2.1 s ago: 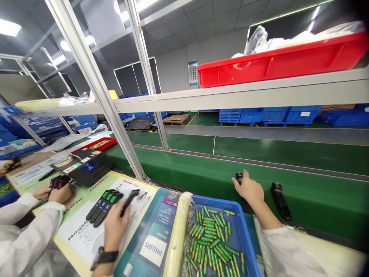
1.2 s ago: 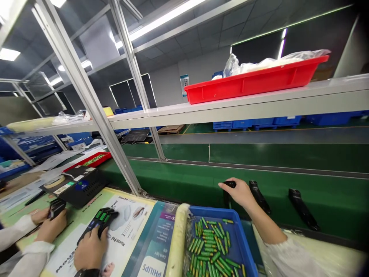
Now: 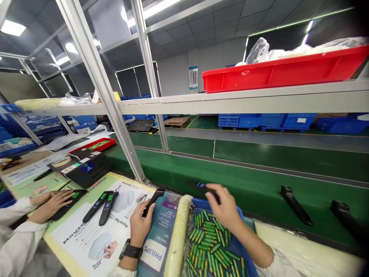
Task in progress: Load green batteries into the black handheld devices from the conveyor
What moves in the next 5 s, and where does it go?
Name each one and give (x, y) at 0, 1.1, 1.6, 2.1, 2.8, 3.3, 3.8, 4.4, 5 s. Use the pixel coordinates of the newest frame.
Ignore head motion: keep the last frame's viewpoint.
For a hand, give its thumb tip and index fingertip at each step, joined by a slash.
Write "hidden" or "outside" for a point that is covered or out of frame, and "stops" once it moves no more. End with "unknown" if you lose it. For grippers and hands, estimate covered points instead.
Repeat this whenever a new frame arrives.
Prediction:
black handheld device: (296, 205) (185, 209) (119, 207) (112, 209) hidden hidden hidden hidden hidden
black handheld device: (349, 222) (349, 222) (202, 196) (130, 204) hidden hidden hidden hidden hidden
black handheld device: hidden (317, 205) (317, 205) (236, 187) hidden hidden hidden hidden hidden
black handheld device: hidden hidden hidden (284, 208) (188, 210) (118, 203) hidden hidden hidden
black handheld device: hidden hidden hidden hidden (251, 198) (222, 181) (191, 211) (105, 210) hidden
black handheld device: hidden hidden hidden hidden (305, 209) (305, 209) (305, 209) (221, 181) (148, 200)
black handheld device: hidden hidden hidden hidden hidden (319, 212) (319, 212) (319, 212) (238, 192)
left hand: (153, 207)/(151, 203) (166, 215)/(168, 205) (119, 212)/(113, 209) (126, 210)/(125, 205) (149, 208)/(146, 198) (114, 211)/(112, 208) (175, 219)/(180, 208) (112, 211)/(100, 209) (141, 209)/(140, 202)
right hand: (207, 195)/(204, 191) (198, 207)/(190, 201) (207, 200)/(202, 195) (227, 181)/(231, 179) (197, 217)/(190, 206) (218, 180)/(220, 178) (198, 215)/(191, 196) (217, 180)/(221, 179) (234, 181)/(239, 180)

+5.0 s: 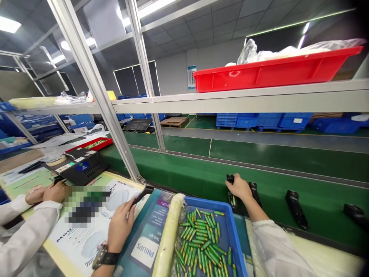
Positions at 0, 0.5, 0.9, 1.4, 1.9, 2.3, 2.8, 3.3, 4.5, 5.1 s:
black handheld device: (231, 190) (147, 197) hidden hidden hidden hidden hidden hidden hidden hidden
black handheld device: (255, 194) (188, 191) (146, 196) hidden hidden hidden hidden hidden hidden hidden
black handheld device: (296, 209) (296, 209) (211, 178) (157, 199) hidden hidden hidden hidden hidden hidden
black handheld device: (356, 215) (356, 215) (356, 215) (356, 215) (189, 201) (101, 207) hidden hidden hidden hidden
black handheld device: hidden hidden hidden (289, 206) (289, 206) (230, 185) (174, 207) (94, 197) hidden hidden
black handheld device: hidden hidden hidden hidden (298, 210) (298, 210) (298, 210) (184, 198) hidden hidden
black handheld device: hidden hidden hidden hidden hidden (234, 193) (234, 193) (234, 193) (182, 188) hidden
black handheld device: hidden hidden hidden hidden hidden hidden hidden (280, 206) (235, 194) (182, 203)
left hand: (135, 207)/(134, 200) (148, 203)/(147, 197) (148, 204)/(149, 196) (156, 209)/(160, 200) (144, 205)/(142, 196) (102, 211)/(97, 211) (162, 216)/(167, 205) (110, 199)/(100, 194) (165, 206)/(169, 196) (170, 212)/(173, 200)
right hand: (228, 180)/(233, 178) (200, 193)/(200, 187) (215, 178)/(218, 176) (204, 193)/(203, 180) (197, 196)/(194, 191) (227, 177)/(233, 178) (190, 208)/(186, 193) (194, 199)/(190, 191) (233, 177)/(240, 176) (188, 211)/(180, 198)

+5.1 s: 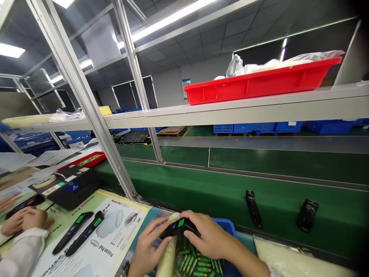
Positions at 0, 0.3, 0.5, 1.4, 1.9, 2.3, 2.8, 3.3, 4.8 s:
black handheld device: (180, 226) (99, 217) (95, 223) hidden hidden hidden hidden hidden hidden
black handheld device: (253, 208) (179, 220) (189, 203) hidden hidden hidden hidden hidden hidden
black handheld device: (307, 215) (307, 215) (307, 215) (161, 248) hidden hidden hidden hidden hidden
black handheld device: hidden (319, 217) (319, 217) (319, 217) (177, 231) (74, 228) hidden hidden hidden
black handheld device: hidden hidden hidden (287, 216) (287, 216) (204, 203) (144, 224) hidden hidden
black handheld device: hidden hidden hidden hidden hidden (255, 207) (233, 195) (187, 215) hidden
left hand: (168, 237)/(171, 222) (110, 212)/(106, 208) (99, 222)/(91, 223) (155, 243)/(153, 221) (123, 219)/(118, 213) (78, 237)/(73, 235) (141, 233)/(142, 223) (161, 212)/(162, 208) (156, 210)/(158, 211)
right hand: (187, 235)/(178, 220) (190, 220)/(186, 213) (195, 210)/(191, 201) (192, 244)/(181, 210) (188, 249)/(179, 232) (207, 204)/(208, 200) (226, 192)/(231, 182) (196, 226)/(191, 210) (301, 245)/(295, 239)

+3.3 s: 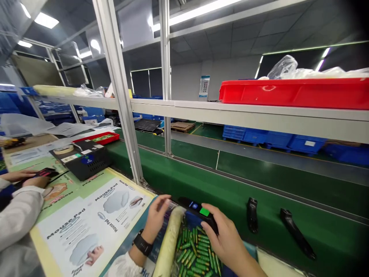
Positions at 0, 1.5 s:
left hand: (169, 202)/(169, 199) (161, 199)/(162, 200)
right hand: (204, 224)/(201, 207) (311, 271)/(302, 263)

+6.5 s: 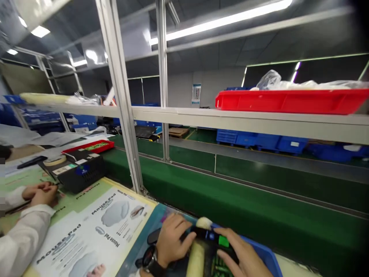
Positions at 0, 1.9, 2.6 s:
black handheld device: (209, 237) (176, 230) hidden
black handheld device: hidden (289, 231) (230, 226)
right hand: (224, 251)/(218, 230) (234, 236)/(227, 214) (238, 228)/(233, 219)

